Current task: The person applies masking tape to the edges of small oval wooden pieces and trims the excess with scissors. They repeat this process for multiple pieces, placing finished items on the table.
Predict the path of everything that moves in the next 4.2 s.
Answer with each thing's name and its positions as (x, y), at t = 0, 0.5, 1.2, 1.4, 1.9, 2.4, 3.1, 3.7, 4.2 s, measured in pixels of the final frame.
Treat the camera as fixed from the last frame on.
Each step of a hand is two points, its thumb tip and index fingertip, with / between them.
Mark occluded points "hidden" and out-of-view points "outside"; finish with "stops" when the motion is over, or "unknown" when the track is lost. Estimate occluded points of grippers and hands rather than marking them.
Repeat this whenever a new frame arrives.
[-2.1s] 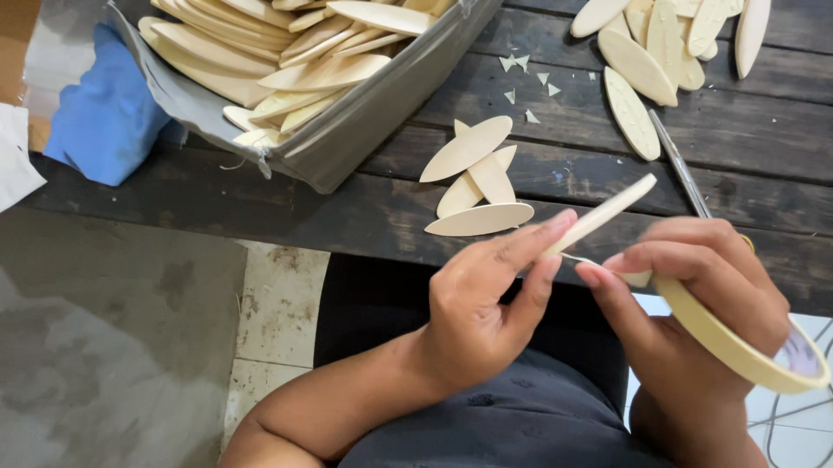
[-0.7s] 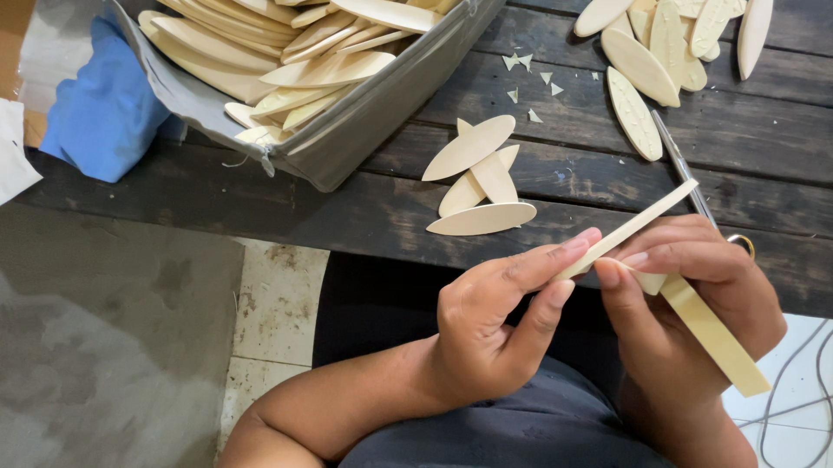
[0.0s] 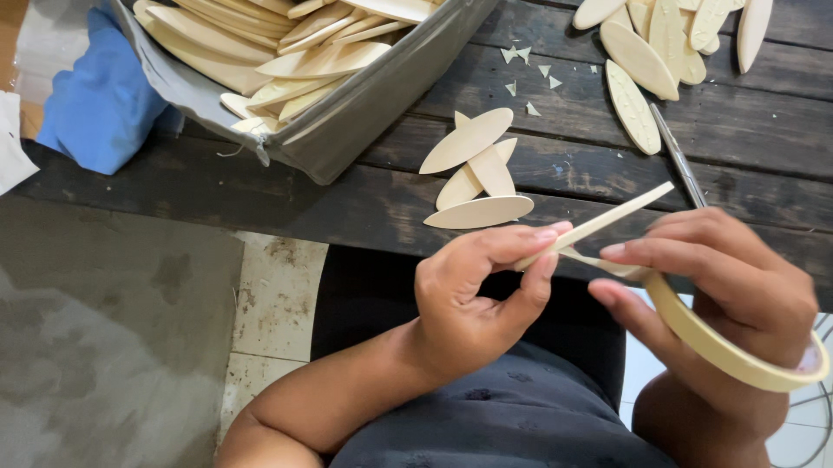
oval wooden piece: (596, 225) (608, 227) (614, 235) (616, 236) (614, 237) (594, 236) (608, 237) (587, 237) (606, 250)
roll of masking tape: (737, 328) (744, 329) (744, 323) (747, 324) (744, 324) (734, 316) (759, 318) (777, 329) (769, 322)
left hand: (554, 260)/(553, 240) (564, 266)/(565, 248) (568, 273)/(570, 252) (570, 276)/(571, 254) (569, 275)/(572, 254) (559, 268)/(560, 245) (577, 286)/(579, 237) (563, 257)/(568, 236) (578, 279)/(582, 257)
right hand: (591, 286)/(618, 257) (609, 241)/(635, 255) (613, 246)/(645, 248) (613, 242)/(647, 247) (612, 239)/(646, 245) (596, 236)/(616, 220) (616, 229)/(637, 215) (626, 284)/(655, 246) (639, 243)/(665, 251)

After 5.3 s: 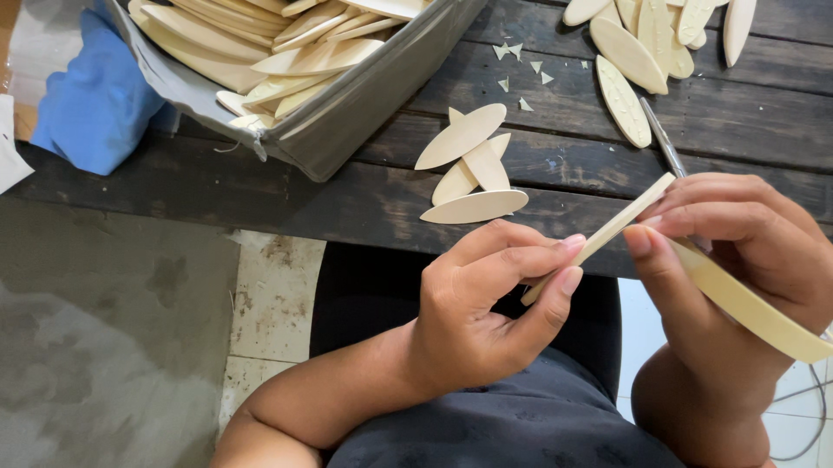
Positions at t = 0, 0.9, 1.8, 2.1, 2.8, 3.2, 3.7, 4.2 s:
oval wooden piece: (600, 239) (590, 232) (580, 250) (573, 236) (580, 242) stops
roll of masking tape: (752, 303) (741, 297) (716, 326) (733, 310) (718, 302) (724, 305) stops
left hand: (573, 273)/(578, 244) (550, 261)/(565, 240) (572, 268)/(589, 257) (559, 251)/(569, 229) (564, 260)/(576, 228) (564, 260)/(575, 231) (566, 262)/(578, 230) (553, 264)/(573, 240)
right hand: (625, 221)/(659, 235) (607, 222)/(634, 229) (579, 259)/(605, 259) (591, 271)/(623, 242) (601, 241)/(624, 241) stops

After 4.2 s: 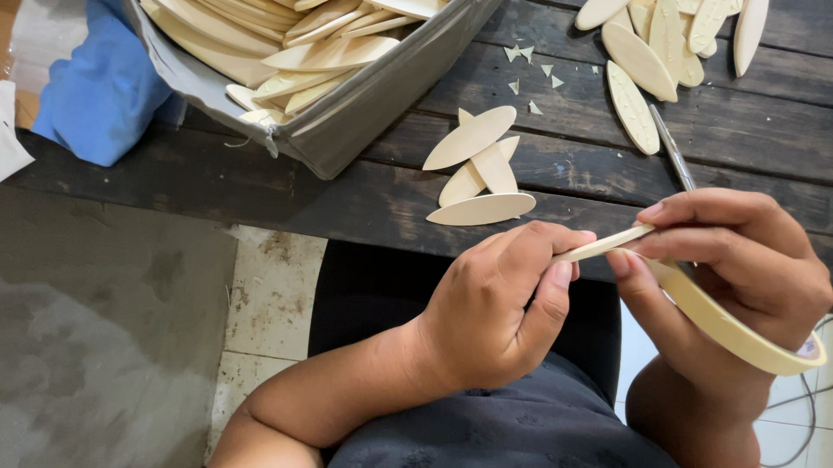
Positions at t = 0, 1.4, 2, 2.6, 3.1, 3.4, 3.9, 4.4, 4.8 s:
oval wooden piece: (592, 250) (582, 243) (574, 246) (570, 245) (573, 247) (573, 247) (559, 250) (569, 263) (569, 261)
roll of masking tape: (738, 319) (723, 314) (717, 318) (741, 310) (729, 309) (727, 307) (722, 309) (744, 323) (743, 321)
left hand: (564, 270)/(583, 246) (569, 258)/(568, 244) (572, 259)/(552, 254) (564, 259)/(546, 256) (565, 260)/(548, 258) (563, 258)/(546, 259) (575, 257)/(588, 240) (573, 270)/(573, 264) (574, 269)/(569, 262)
right hand: (610, 241)/(638, 248) (595, 240)/(625, 249) (587, 249)/(636, 237) (609, 249)/(627, 252) (611, 235)/(629, 255) (609, 233)/(635, 261) (592, 245)/(615, 235) (598, 265)/(625, 257) (601, 261)/(623, 261)

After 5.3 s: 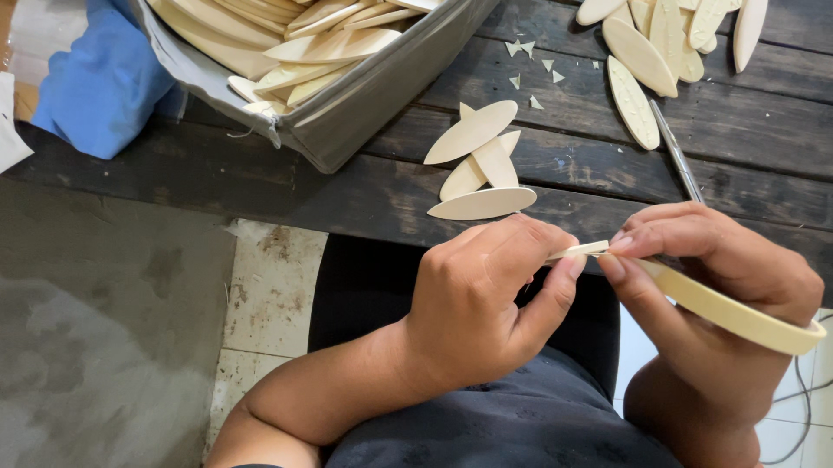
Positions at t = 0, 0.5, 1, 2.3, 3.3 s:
oval wooden piece: (566, 252) (562, 247) (564, 250) (562, 251) (544, 252)
roll of masking tape: (738, 309) (718, 309) (720, 309) (732, 304) (718, 300)
left hand: (572, 260)/(568, 254) (569, 257)/(564, 247) (573, 258)/(570, 253) (574, 260)/(567, 257) (555, 267)/(576, 245)

